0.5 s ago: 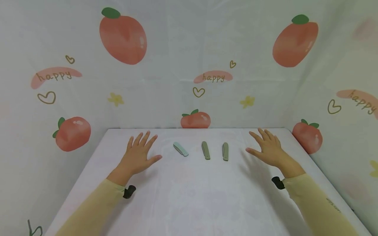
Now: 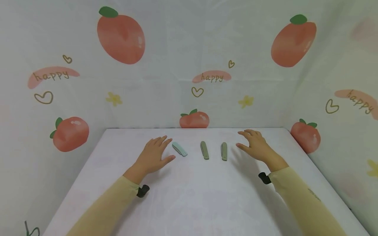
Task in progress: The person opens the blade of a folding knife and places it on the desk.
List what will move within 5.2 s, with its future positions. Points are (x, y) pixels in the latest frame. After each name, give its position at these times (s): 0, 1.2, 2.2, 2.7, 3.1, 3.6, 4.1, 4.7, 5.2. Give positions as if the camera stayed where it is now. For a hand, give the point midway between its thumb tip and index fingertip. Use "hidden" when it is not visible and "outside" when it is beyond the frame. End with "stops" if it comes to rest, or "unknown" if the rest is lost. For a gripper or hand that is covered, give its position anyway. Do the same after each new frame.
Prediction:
olive green folding knife: (224, 151) (224, 151) (224, 153) (224, 154) (224, 154) (224, 153) (223, 157) (224, 164) (223, 165)
left hand: (170, 149) (194, 152) (207, 154) (217, 156) (221, 160) (220, 161) (221, 162) (221, 162) (218, 162)
right hand: (237, 139) (224, 143) (222, 147) (224, 148) (225, 148) (225, 146) (223, 149) (224, 154) (225, 156)

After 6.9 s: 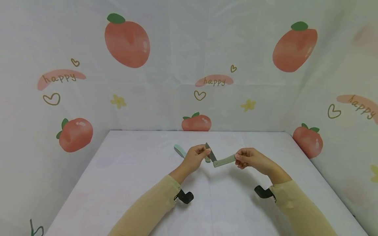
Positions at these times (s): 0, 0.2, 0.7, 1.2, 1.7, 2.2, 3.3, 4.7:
olive green folding knife: (221, 163) (221, 162) (221, 165) (220, 170) (220, 172) (220, 168) (218, 146) (219, 159)
left hand: (207, 155) (208, 155) (208, 158) (207, 162) (207, 164) (206, 160) (200, 146) (199, 163)
right hand: (235, 160) (235, 160) (233, 161) (230, 166) (230, 167) (231, 163) (232, 147) (234, 161)

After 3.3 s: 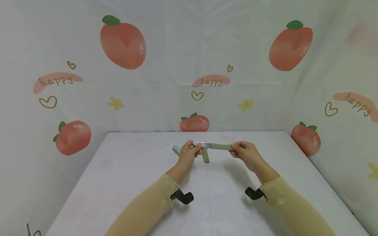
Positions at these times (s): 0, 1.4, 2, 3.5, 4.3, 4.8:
olive green folding knife: (216, 146) (217, 159) (219, 160) (231, 167) stops
left hand: (198, 147) (198, 164) (199, 164) (199, 151) (202, 150) (204, 152)
right hand: (230, 146) (232, 161) (235, 162) (247, 168) (248, 170) (250, 168)

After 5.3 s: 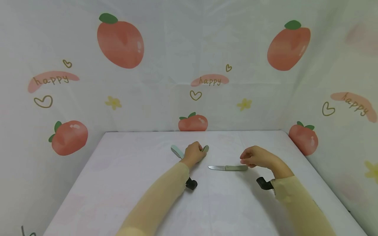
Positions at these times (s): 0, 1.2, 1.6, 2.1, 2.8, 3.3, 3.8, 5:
olive green folding knife: (204, 151) (213, 156) (211, 162) (211, 167) (209, 163) (207, 159) (207, 164) (204, 153)
left hand: (203, 153) (212, 157) (210, 163) (209, 165) (198, 155) (191, 152) (190, 156) (185, 153)
right hand: (240, 163) (217, 151) (214, 157) (213, 158) (220, 157) (223, 157) (220, 161) (218, 153)

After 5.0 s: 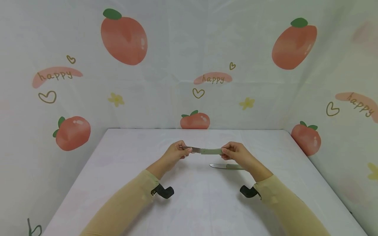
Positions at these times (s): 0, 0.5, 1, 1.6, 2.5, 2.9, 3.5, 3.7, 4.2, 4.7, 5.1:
olive green folding knife: (206, 151) (206, 150) (205, 158) (205, 165) (205, 170) (206, 173) stops
light blue folding knife: (179, 149) (179, 149) (179, 149) (179, 149) (179, 149) (179, 149) (179, 149) (182, 151) (182, 151) (183, 150) (188, 152)
left hand: (187, 151) (187, 151) (188, 162) (186, 171) (182, 163) (178, 153) (174, 150) (175, 150) (177, 152) (178, 152) (184, 152)
right hand: (220, 152) (220, 151) (220, 160) (220, 166) (221, 171) (222, 174) (223, 176) (223, 175) (225, 172) (223, 168) (219, 160)

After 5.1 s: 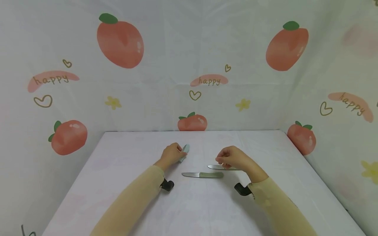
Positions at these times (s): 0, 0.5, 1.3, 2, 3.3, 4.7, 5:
light blue folding knife: (184, 152) (191, 152) (201, 155) (200, 167) (199, 160) (201, 169) (201, 167)
left hand: (182, 154) (188, 155) (197, 160) (198, 166) (186, 153) (185, 164) (183, 163)
right hand: (216, 161) (208, 153) (202, 150) (200, 159) (209, 156) (210, 164) (210, 161)

